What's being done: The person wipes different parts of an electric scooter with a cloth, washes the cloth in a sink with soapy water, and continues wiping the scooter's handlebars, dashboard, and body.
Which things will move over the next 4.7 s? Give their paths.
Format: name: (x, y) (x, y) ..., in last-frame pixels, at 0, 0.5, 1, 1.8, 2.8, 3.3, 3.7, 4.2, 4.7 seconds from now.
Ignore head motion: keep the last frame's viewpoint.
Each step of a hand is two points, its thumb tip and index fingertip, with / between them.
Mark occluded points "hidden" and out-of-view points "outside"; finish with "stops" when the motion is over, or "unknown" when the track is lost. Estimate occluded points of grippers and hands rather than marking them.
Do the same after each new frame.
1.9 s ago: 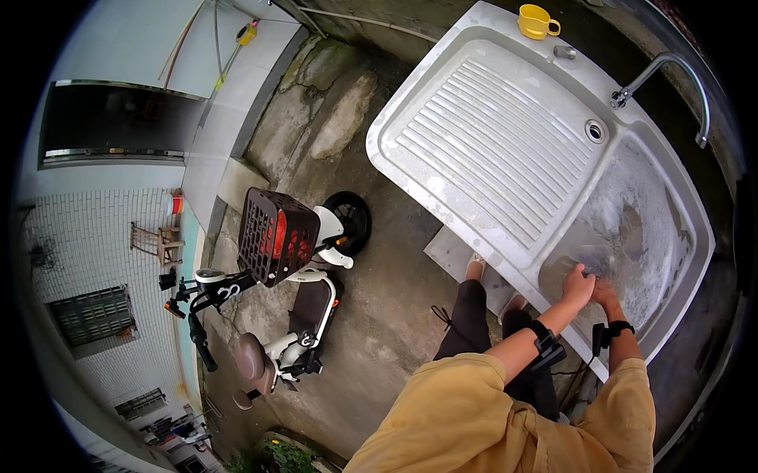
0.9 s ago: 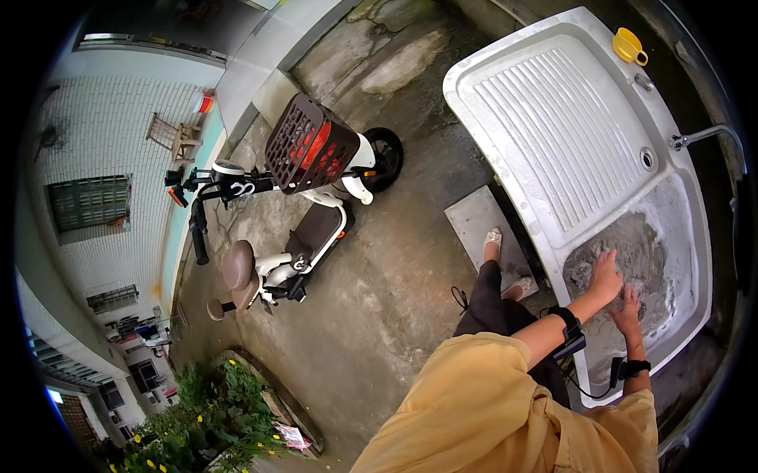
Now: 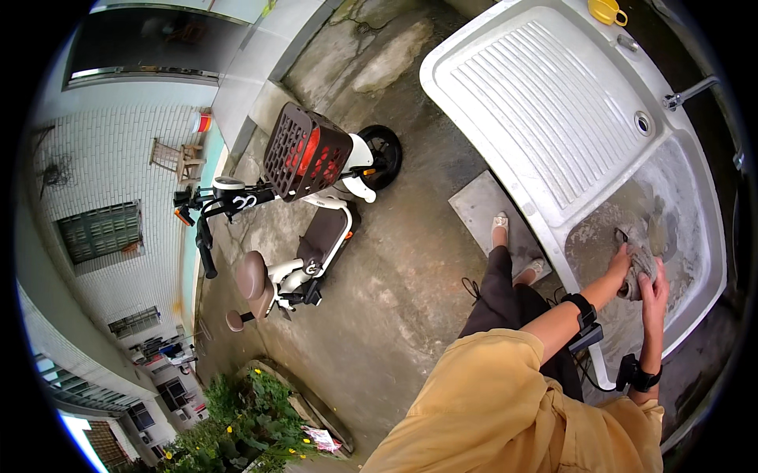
grey cloth: (638, 258) (647, 268) (632, 270) (665, 290) (666, 296) (682, 264) (643, 252) (642, 291) (628, 268)
left hand: (630, 244)/(634, 245) (638, 257)/(631, 226) (623, 270)/(618, 252) (642, 261)/(658, 247) (638, 268)/(649, 261) (662, 245)/(680, 239) (614, 267)/(618, 257) (626, 241)/(626, 232) (645, 220)/(648, 213)
right hand: (646, 276)/(646, 263) (652, 298)/(665, 286) (620, 296)/(619, 292) (676, 327)/(673, 326) (678, 323)/(682, 310) (671, 327)/(675, 314) (615, 319)/(620, 307) (659, 320)/(660, 316) (607, 298)/(621, 280)

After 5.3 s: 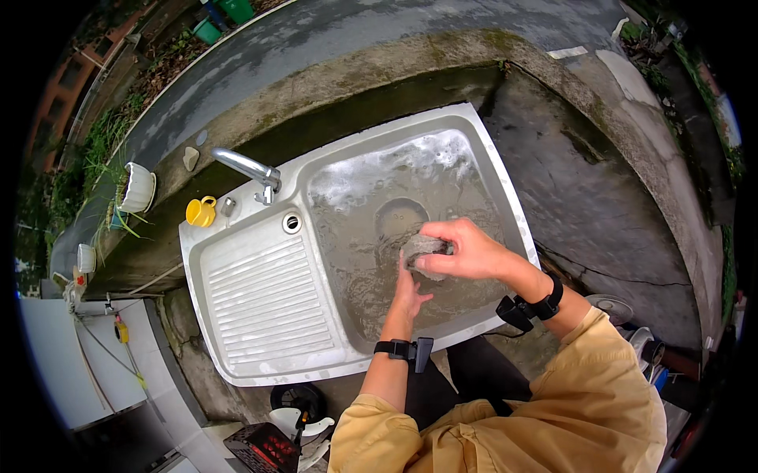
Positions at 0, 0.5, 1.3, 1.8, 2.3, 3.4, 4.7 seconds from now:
grey cloth: (423, 254) (425, 253) (447, 281) (448, 216) (439, 232) (418, 255) (370, 283)
left hand: (402, 255)/(411, 258) (397, 263)/(383, 260) (417, 287)/(416, 282) (422, 231)/(413, 230) (450, 294)/(443, 283) (402, 264)/(403, 245) (370, 267)/(362, 266)
right hand: (425, 262)/(424, 251) (462, 244)/(467, 225) (463, 268)/(467, 263) (488, 202)/(497, 198) (475, 277)/(470, 267) (459, 241)/(446, 253) (366, 316)/(380, 294)

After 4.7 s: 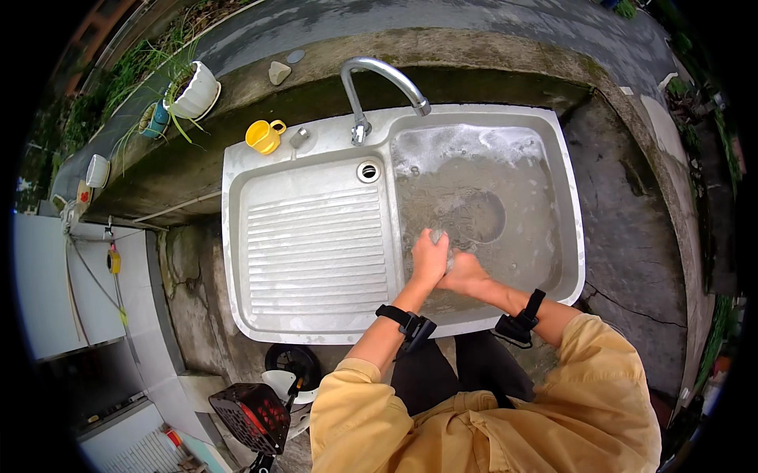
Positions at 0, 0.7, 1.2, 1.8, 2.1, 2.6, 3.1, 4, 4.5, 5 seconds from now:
grey cloth: (442, 251) (465, 274) (469, 260) (432, 311) (413, 334) (384, 367) outside outside outside outside
left hand: (446, 234)/(432, 232) (470, 239)/(464, 246) (460, 238)/(457, 245) (455, 273)/(457, 277) (446, 277)/(452, 281) (362, 363)/(367, 356) outside outside outside outside
right hand: (435, 282)/(447, 264) (460, 298)/(454, 289) (461, 283)/(460, 266) (466, 306)/(470, 295) (460, 313)/(466, 301) (402, 387)/(383, 365) outside outside outside outside

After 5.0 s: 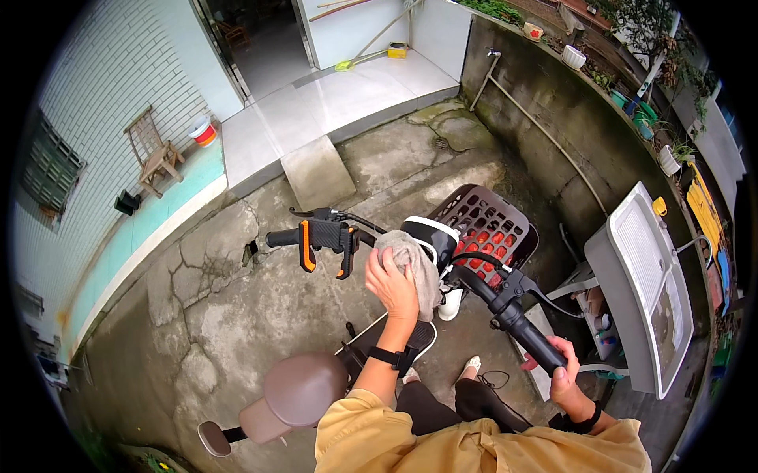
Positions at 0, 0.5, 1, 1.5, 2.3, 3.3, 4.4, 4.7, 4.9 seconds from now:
grey cloth: (411, 265) (419, 245) (385, 268) (388, 292) (290, 297) (310, 271) (286, 260) (320, 226) (265, 240)
left hand: (407, 267)/(388, 250) (430, 229)/(406, 209) (366, 262)/(352, 260) (366, 273)/(374, 272) (261, 287)/(263, 269) (317, 247)/(318, 242) (314, 256)/(307, 242) (305, 252)/(300, 223) (264, 269)/(255, 260)
right hand: (558, 370)/(550, 338) (564, 371)/(551, 342) (564, 371)/(555, 342) (555, 371)/(547, 342) (561, 365)/(555, 336) (570, 368)/(568, 353) (565, 368)/(561, 350) (566, 366)/(561, 350) (560, 377)/(560, 360)

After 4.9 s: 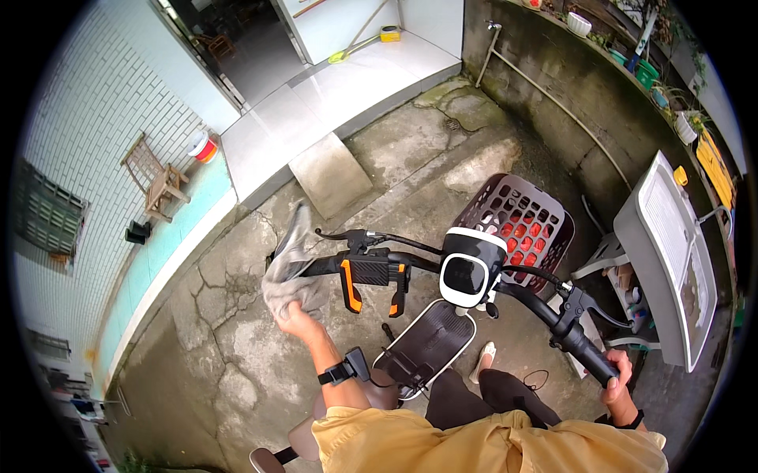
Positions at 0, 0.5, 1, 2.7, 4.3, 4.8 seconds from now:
grey cloth: (290, 270) (410, 289) (409, 260) (404, 222) (357, 253) (321, 240)
left hand: (295, 301)/(283, 292) (424, 308)/(416, 294) (392, 244)/(392, 240) (406, 242)/(401, 235) (358, 253)/(362, 232) (317, 252)/(324, 234)
right hand: (610, 380)/(608, 360) (602, 399)/(600, 371) (605, 396)/(597, 375) (612, 394)/(611, 374) (608, 396)/(607, 376) (615, 389)/(611, 374)

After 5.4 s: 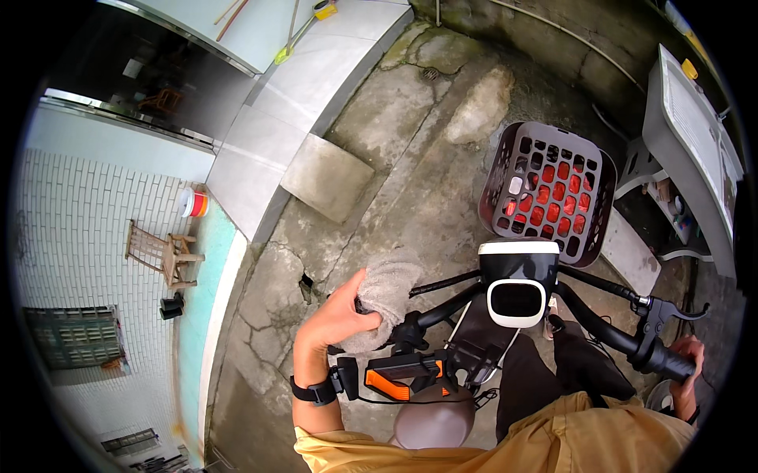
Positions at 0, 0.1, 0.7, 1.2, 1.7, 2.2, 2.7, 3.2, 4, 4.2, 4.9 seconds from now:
grey cloth: (381, 299) (370, 297) (397, 293) (285, 320) (320, 298) (341, 316) (432, 334) (515, 342) (526, 225) (521, 264) (605, 285)
left hand: (376, 318)/(375, 271) (360, 328)/(361, 280) (402, 311)/(398, 274) (281, 340)/(274, 315) (310, 322)/(296, 306) (365, 343)/(346, 323) (367, 351)/(366, 336) (502, 344)/(489, 326) (550, 270)/(529, 230) (538, 292)/(503, 264) (591, 298)/(599, 259)
right hand: (686, 381)/(683, 357) (685, 381)/(683, 357) (689, 375)/(684, 352) (691, 371)/(685, 348) (697, 355)/(690, 338) (704, 349)/(695, 328) (691, 368)/(685, 336) (686, 376)/(682, 347) (687, 385)/(680, 353) stops

